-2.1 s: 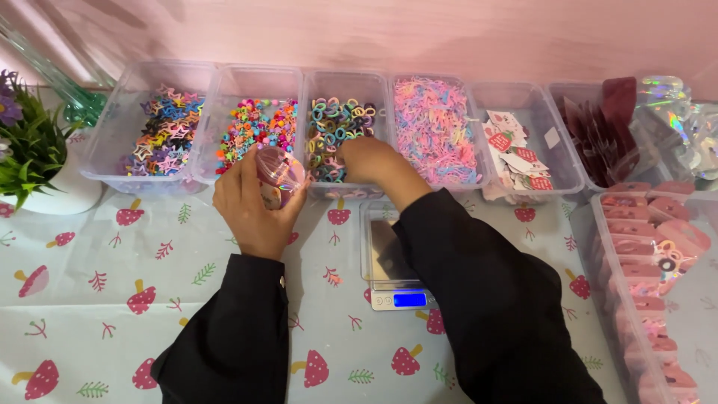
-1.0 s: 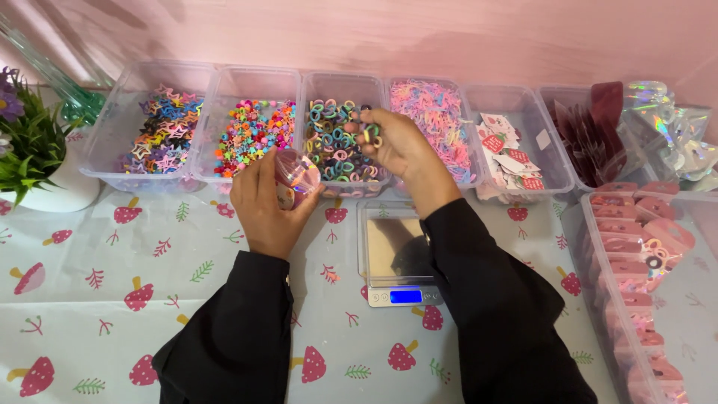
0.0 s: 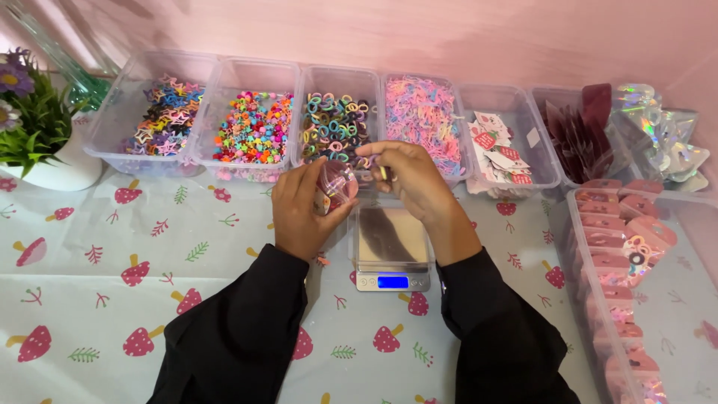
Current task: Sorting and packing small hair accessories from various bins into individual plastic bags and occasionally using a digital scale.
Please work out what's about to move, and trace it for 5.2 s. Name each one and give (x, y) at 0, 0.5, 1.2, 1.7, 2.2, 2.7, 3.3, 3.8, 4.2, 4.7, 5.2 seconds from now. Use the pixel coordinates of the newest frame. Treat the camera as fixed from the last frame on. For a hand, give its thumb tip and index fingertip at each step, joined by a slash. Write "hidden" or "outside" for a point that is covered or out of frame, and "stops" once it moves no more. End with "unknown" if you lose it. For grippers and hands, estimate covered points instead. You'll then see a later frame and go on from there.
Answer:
small pink plastic pouch: (337, 186) (339, 188) (339, 189) (339, 188) (338, 188) (338, 189) (339, 188) (350, 192) (350, 194) (332, 184) (283, 172)
bunch of multicolored hair ties: (383, 172) (365, 167) (352, 172) (360, 169) (367, 166) (349, 174) (368, 165) (366, 179) (352, 191) hidden hidden
left hand: (356, 199)/(324, 159) (358, 200)/(327, 162) (356, 199)/(326, 160) (357, 200)/(326, 158) (358, 200)/(326, 159) (358, 200)/(328, 162) (358, 201)/(327, 158) (369, 207)/(340, 163) (370, 206)/(339, 161) (356, 194)/(315, 155) (314, 173)/(257, 141)
right hand: (377, 163)/(363, 152) (348, 172)/(344, 162) (348, 171)/(347, 158) (355, 163)/(351, 150) (366, 169)/(364, 143) (349, 176)/(346, 165) (384, 185)/(372, 142) (364, 166)/(357, 139) (364, 156)/(363, 128) (368, 144)/(357, 126) (337, 170)/(320, 156)

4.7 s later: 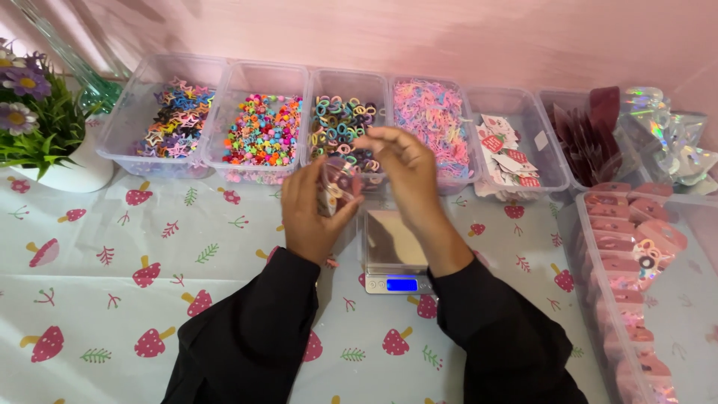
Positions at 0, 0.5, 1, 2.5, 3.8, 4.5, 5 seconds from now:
small pink plastic pouch: (339, 186) (290, 174) (299, 174) (346, 194) (273, 169) (297, 175) (340, 197)
bunch of blue and dark hair ties: hidden hidden (354, 112) (355, 186) (272, 166) (293, 171) (338, 190)
small pink hair tie: hidden hidden hidden hidden hidden (345, 129) (347, 199)
left hand: (362, 196)/(322, 157) (321, 175)/(265, 143) (327, 178)/(277, 144) (370, 207)/(333, 164) (299, 172)/(258, 146) (325, 181)/(280, 149) (373, 206)/(335, 168)
right hand: (375, 146)/(365, 129) (343, 172)/(326, 158) (351, 118)/(344, 109) (369, 168)/(352, 145) (352, 146)/(345, 140) (345, 132)/(346, 130) (352, 200)/(350, 187)

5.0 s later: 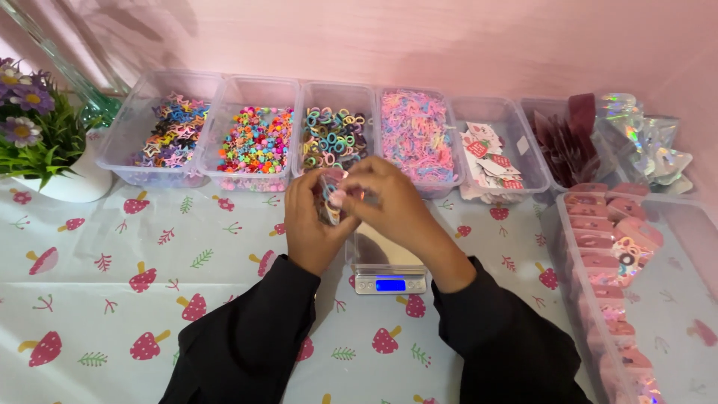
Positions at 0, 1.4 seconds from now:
small pink plastic pouch: (331, 198) (376, 215)
bunch of blue and dark hair ties: (329, 191) (370, 195)
left hand: (362, 205)/(325, 170) (369, 211)/(368, 186)
right hand: (342, 199)/(340, 187) (378, 197)/(376, 190)

